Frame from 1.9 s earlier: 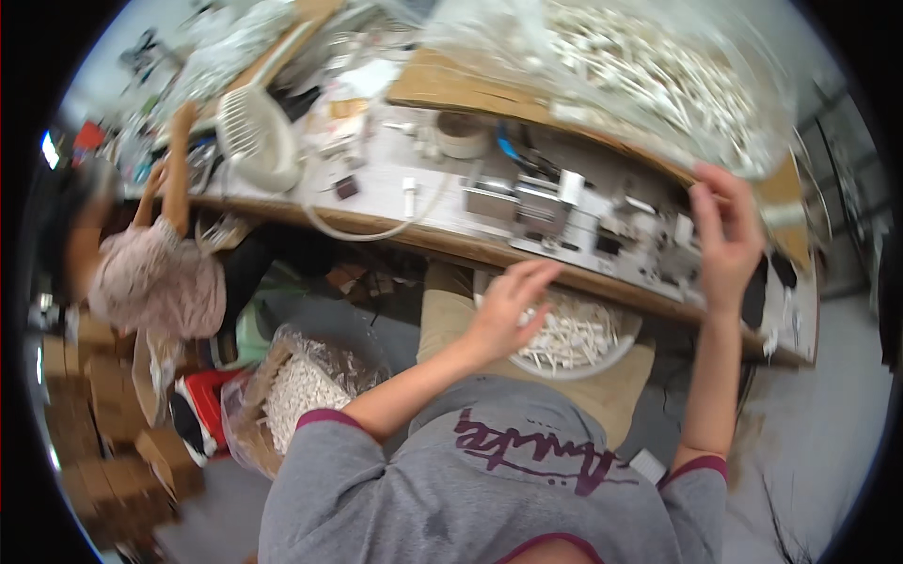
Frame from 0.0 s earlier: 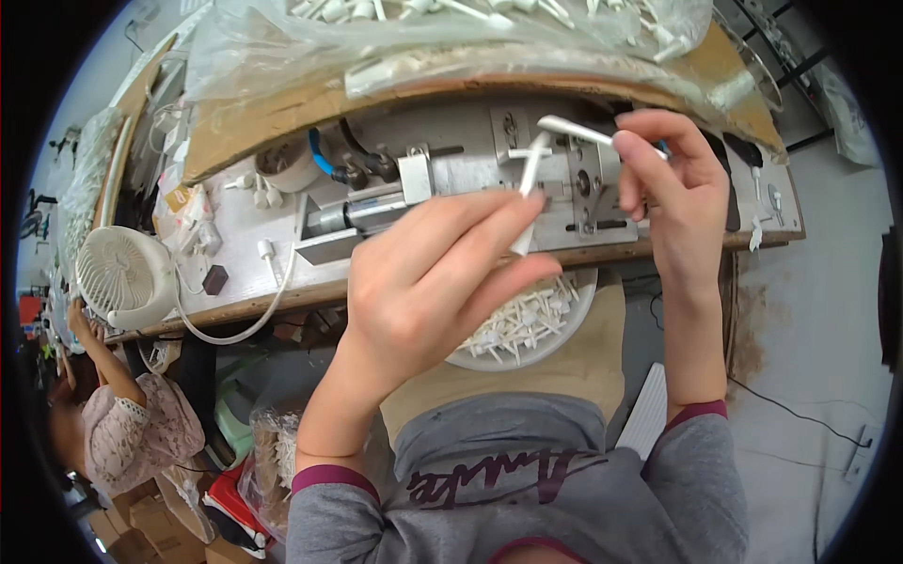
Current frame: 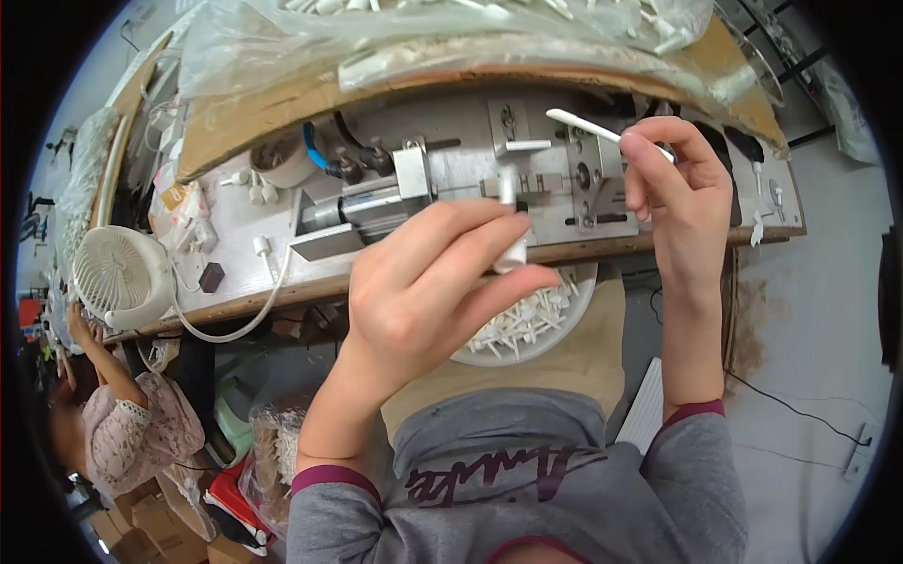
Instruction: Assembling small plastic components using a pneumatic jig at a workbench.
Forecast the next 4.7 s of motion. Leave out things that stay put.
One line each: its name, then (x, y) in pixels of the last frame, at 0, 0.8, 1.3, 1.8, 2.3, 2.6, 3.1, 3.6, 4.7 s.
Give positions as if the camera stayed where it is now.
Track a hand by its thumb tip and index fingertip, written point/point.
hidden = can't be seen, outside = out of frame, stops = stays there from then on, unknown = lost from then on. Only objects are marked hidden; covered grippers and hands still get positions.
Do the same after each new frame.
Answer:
white plastic wand with cap: (607, 134) (598, 197) (521, 215) (500, 180) hidden hidden hidden hidden hidden
white plastic wand with cap: hidden hidden hidden (482, 2) (500, 211) (505, 190) (503, 178) hidden hidden
white plastic wand with cap: hidden hidden hidden hidden hidden hidden hidden (520, 244) (503, 200)
left hand: (528, 269)/(519, 218) (521, 255)/(518, 225) (490, 6)/outside (491, 13)/outside (503, 268)/(506, 234) (507, 264)/(510, 235) (513, 256)/(514, 225) (509, 290)/(506, 213) (571, 296)/(574, 254)
right hand: (617, 149)/(615, 123) (594, 254)/(611, 209) (540, 269)/(536, 244) (526, 257)/(528, 242) outside (514, 4)/outside (549, 2)/outside (543, 198)/(537, 177) (661, 182)/(618, 224)

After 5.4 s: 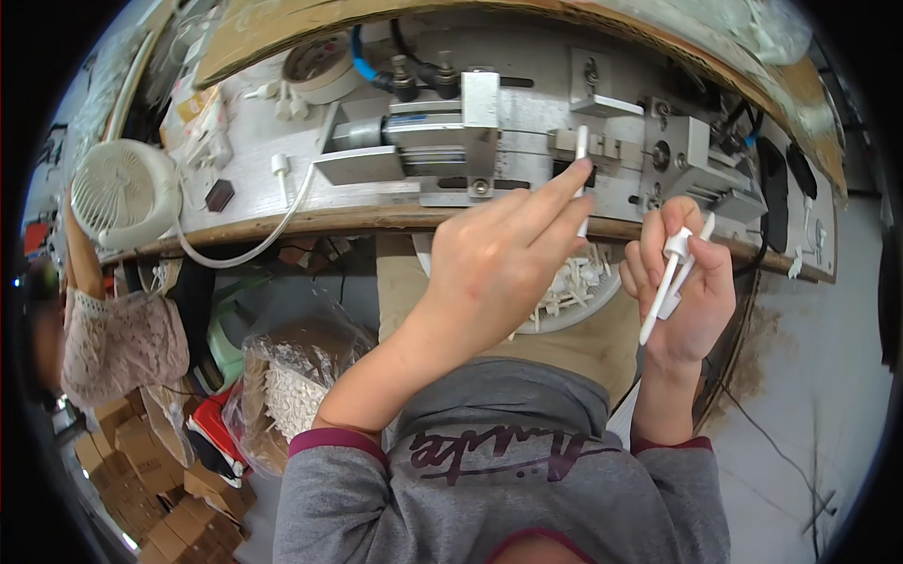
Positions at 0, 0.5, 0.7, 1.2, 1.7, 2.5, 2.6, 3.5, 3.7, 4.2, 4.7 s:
white plastic wand with cap: (581, 172) (582, 134) (582, 131) hidden hidden hidden hidden hidden hidden hidden hidden
white plastic wand with cap: (663, 286) (690, 234) (716, 223) (645, 226) (579, 133) hidden hidden hidden hidden hidden hidden
white plastic wand with cap: (694, 255) (707, 294) (748, 288) (669, 317) (718, 277) (573, 146) (580, 163) (578, 131) (574, 130) hidden hidden
white plastic wand with cap: hidden hidden hidden hidden hidden hidden hidden hidden hidden (701, 101) (578, 168)
left hand: (571, 241)/(578, 201) (565, 219)/(575, 190) (573, 224)/(576, 192) (620, 283)/(631, 236) (566, 224)/(580, 193) (571, 232)/(578, 182) (573, 234)/(579, 194) (572, 221)/(577, 193) (569, 219)/(572, 191) (630, 260)/(644, 183) (563, 228)/(579, 197)
right hand: (696, 218)/(673, 227) (726, 240)/(717, 217) (716, 253)/(743, 231) (618, 259)/(650, 241) (772, 275)/(708, 242) unknown

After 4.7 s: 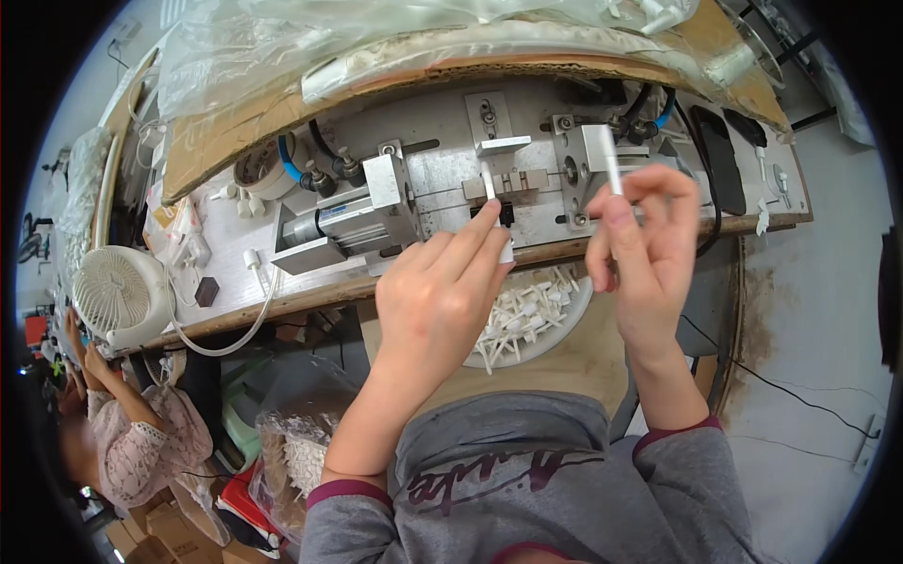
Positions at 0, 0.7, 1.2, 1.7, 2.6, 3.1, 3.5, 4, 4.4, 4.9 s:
white plastic wand with cap: (615, 183) (577, 217) (491, 192) (496, 203) hidden hidden hidden hidden hidden hidden
white plastic wand with cap: hidden hidden hidden (408, 61) (489, 175) (483, 205) hidden hidden hidden hidden
white plastic wand with cap: hidden hidden hidden hidden hidden hidden (510, 229) (489, 180) (489, 188) hidden
bunch of white plastic wands: hidden hidden hidden hidden outside (587, 68) (552, 283) (624, 272) (605, 266) (610, 268)
left hand: (496, 267)/(500, 236) (503, 218)/(502, 170) (520, 12)/(474, 2) (433, 132)/(427, 62) (494, 258)/(495, 235) (492, 233)/(465, 162) (509, 296)/(494, 248) (493, 261)/(502, 230) (514, 278)/(517, 234) (501, 273)/(502, 236)
right hand: (611, 206)/(628, 171) (568, 278)/(581, 228) (516, 253)/(520, 246) (513, 171)/(526, 136) outside (524, 39)/outside (532, 276)/(509, 232) (561, 256)/(591, 223) (588, 260)/(583, 214) (585, 242)/(584, 198)

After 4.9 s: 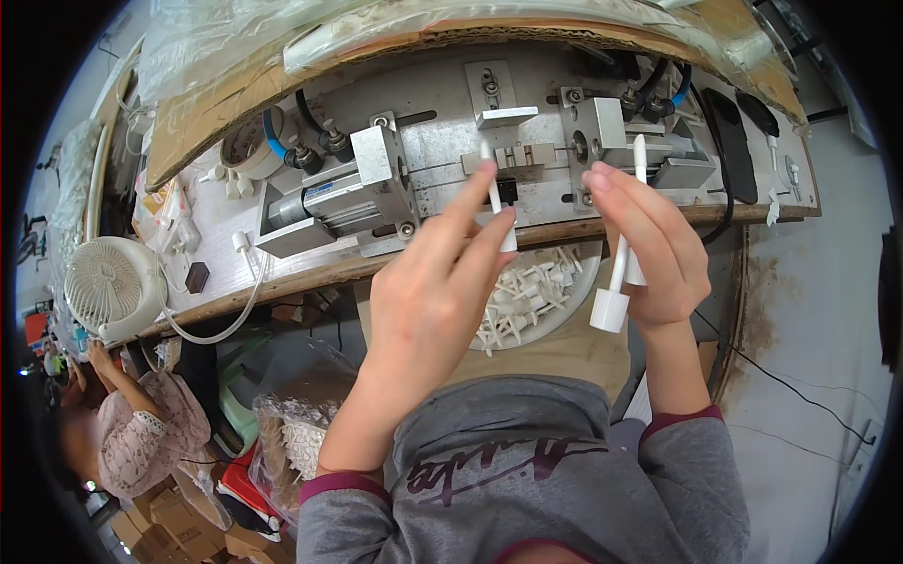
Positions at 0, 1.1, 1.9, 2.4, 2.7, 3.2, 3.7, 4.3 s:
bunch of white plastic wands: (622, 254) (650, 210) (547, 171) (490, 151) (490, 146) (486, 248) hidden hidden
white plastic wand with cap: hidden hidden hidden hidden hidden outside (514, 54) (504, 199)
left hand: (503, 254)/(505, 214) (498, 250)/(504, 210) (495, 255)/(503, 224) (493, 320)/(480, 273) unknown
right hand: (596, 224)/(597, 176) (575, 251)/(639, 172) (557, 230)/(559, 197) (520, 242)/(514, 219) (521, 242)/(520, 226) (497, 299)/(504, 245) outside (526, 260)/(525, 229)

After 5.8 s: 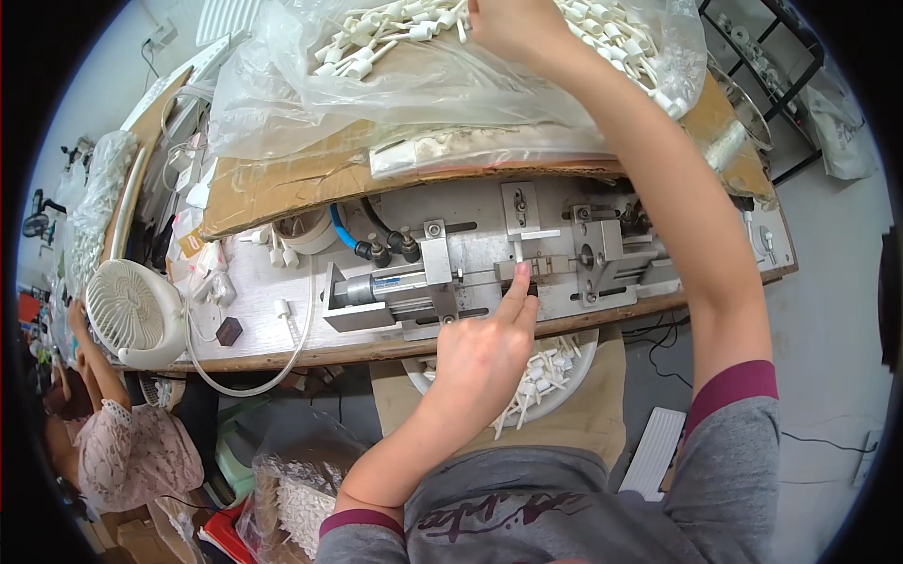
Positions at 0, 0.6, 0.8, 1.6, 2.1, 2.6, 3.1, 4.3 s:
white plastic wand with cap: (519, 257) (553, 356) hidden hidden hidden hidden hidden hidden
white capped wand with flat tip: (750, 226) (750, 226) (750, 226) (746, 223) (699, 262) (556, 354) (548, 382) (511, 253)
left hand: (520, 332)/(523, 307) (539, 416)/(545, 382) (516, 442)/(531, 395) (538, 451)/(557, 416) (543, 442)/(558, 417) (566, 395)/(564, 345) (539, 425)/(545, 394) (519, 327)/(518, 304)
right hand: (478, 2)/outside (463, 75)/(470, 67) (460, 72)/(452, 64) (747, 225)/(751, 222) (741, 225)/(744, 217) (593, 330)/(597, 314) (588, 299)/(563, 330) (578, 135)/(564, 125)

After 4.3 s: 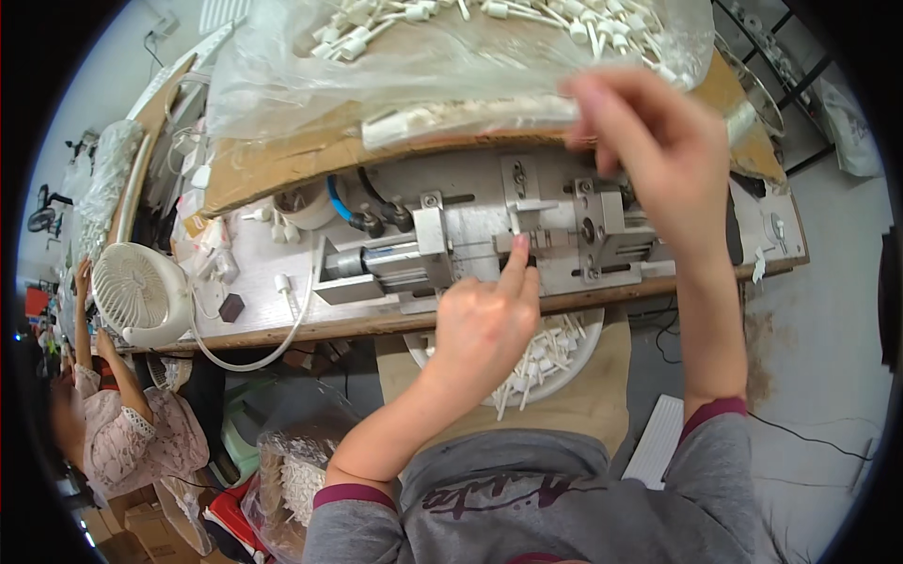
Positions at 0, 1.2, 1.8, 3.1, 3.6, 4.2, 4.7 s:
white plastic wand with cap: hidden hidden hidden hidden outside (518, 249) (508, 289)
clear plastic bag of parts: (459, 54) (423, 30) (442, 22) (453, 31) (564, 40) stops
left hand: (522, 302)/(521, 278) (381, 113)/(365, 101) (368, 117)/(367, 108) (368, 93)/(365, 83) outside (517, 318)/(524, 268) (499, 332)/(522, 302)
right hand: (578, 100)/(564, 91) (480, 29)/(435, 14) (358, 92)/(332, 58) outside (774, 239)/(773, 231) (745, 247)/(747, 246) (771, 241)/(776, 233)

